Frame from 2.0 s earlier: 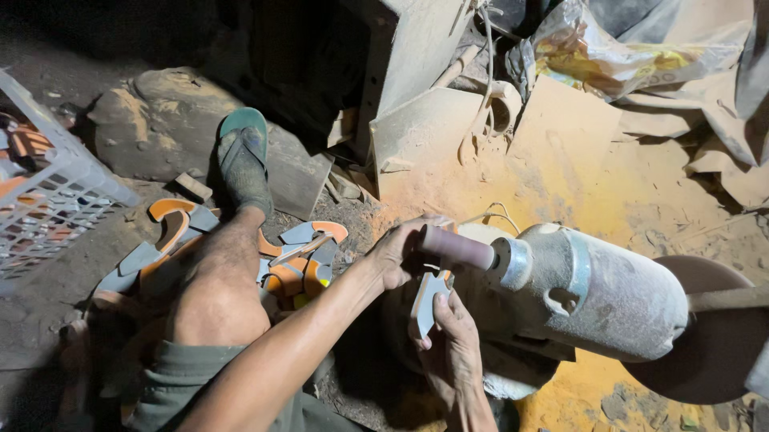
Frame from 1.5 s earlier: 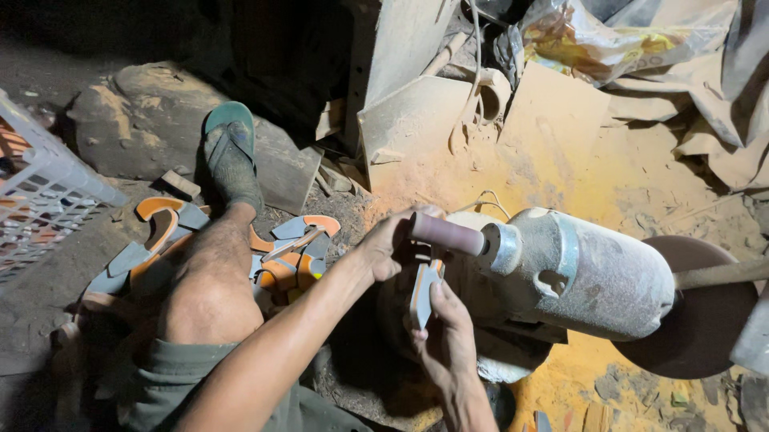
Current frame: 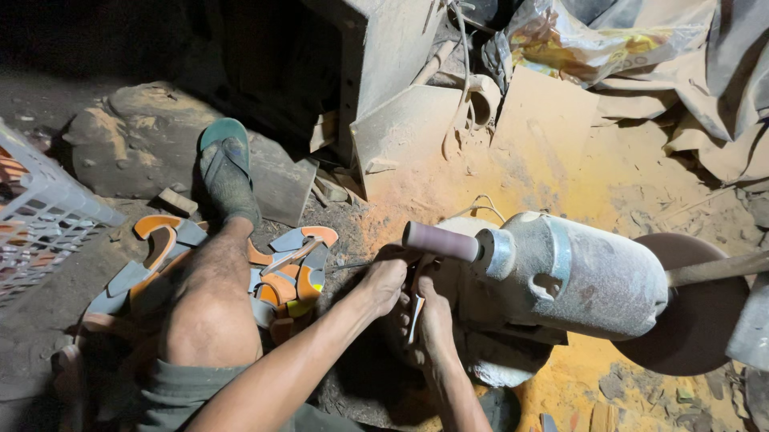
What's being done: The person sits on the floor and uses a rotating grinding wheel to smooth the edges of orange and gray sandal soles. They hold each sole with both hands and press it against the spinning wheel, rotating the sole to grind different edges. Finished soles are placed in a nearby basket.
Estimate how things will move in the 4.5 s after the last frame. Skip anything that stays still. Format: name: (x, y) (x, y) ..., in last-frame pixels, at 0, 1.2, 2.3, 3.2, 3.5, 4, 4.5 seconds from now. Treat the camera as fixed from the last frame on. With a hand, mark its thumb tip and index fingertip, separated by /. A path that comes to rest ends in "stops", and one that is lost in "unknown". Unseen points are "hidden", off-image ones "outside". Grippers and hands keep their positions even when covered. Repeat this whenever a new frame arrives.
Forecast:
orange and gray sandal sole: (417, 294) (444, 230) (435, 250) (432, 231) (435, 232) (395, 282) (419, 283)
left hand: (414, 256)/(428, 254) (414, 251)/(427, 237) (414, 249)/(427, 247) (422, 241)/(433, 236) (424, 244)/(436, 239) (393, 274)/(399, 257) (407, 282)/(416, 257)
right hand: (427, 276)/(408, 298) (401, 271)/(407, 283) (401, 275)/(402, 287) (427, 266)/(429, 278) (429, 271)/(434, 282) (413, 282)/(401, 291) (401, 298)/(405, 308)

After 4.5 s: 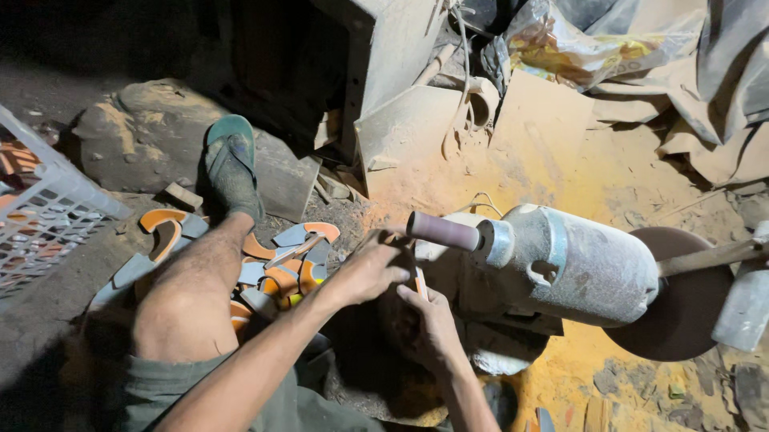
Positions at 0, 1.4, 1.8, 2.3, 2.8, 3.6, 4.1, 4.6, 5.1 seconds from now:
orange and gray sandal sole: (416, 276) (431, 248) (427, 266) (429, 269) (431, 248) (429, 287) (424, 260) (424, 268) (421, 278)
left hand: (404, 275)/(413, 252) (426, 235)/(435, 225) (426, 247)/(433, 235) (417, 258)/(429, 251) (426, 229)/(435, 213) (423, 274)/(432, 260) (411, 246)/(424, 216) (416, 254)/(422, 236) (409, 263)/(412, 272)
right hand: (398, 290)/(402, 300) (412, 266)/(415, 284) (404, 275)/(407, 290) (404, 281)/(406, 297) (410, 265)/(411, 282) (402, 313)/(405, 334) (406, 260)/(407, 274) (408, 277)/(409, 292) (401, 292)/(405, 304)

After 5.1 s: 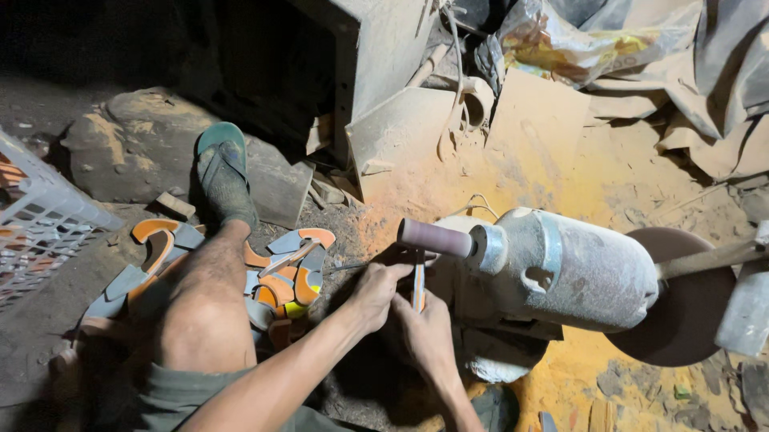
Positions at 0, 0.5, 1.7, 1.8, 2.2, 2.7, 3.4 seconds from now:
orange and gray sandal sole: (419, 283) (427, 252) (417, 299) (417, 301) (419, 281) (420, 276) (418, 303)
left hand: (407, 268)/(410, 277) (416, 223)/(432, 221) (407, 262)/(417, 279) (408, 255)/(418, 272) (411, 218)/(427, 224) (412, 216)/(422, 225) (410, 265)/(427, 276)
right hand: (398, 299)/(403, 311) (413, 270)/(422, 287) (427, 268)/(411, 290) (426, 267)/(411, 290) (432, 254)/(418, 271) (432, 254)/(416, 259) (435, 275)/(415, 299)

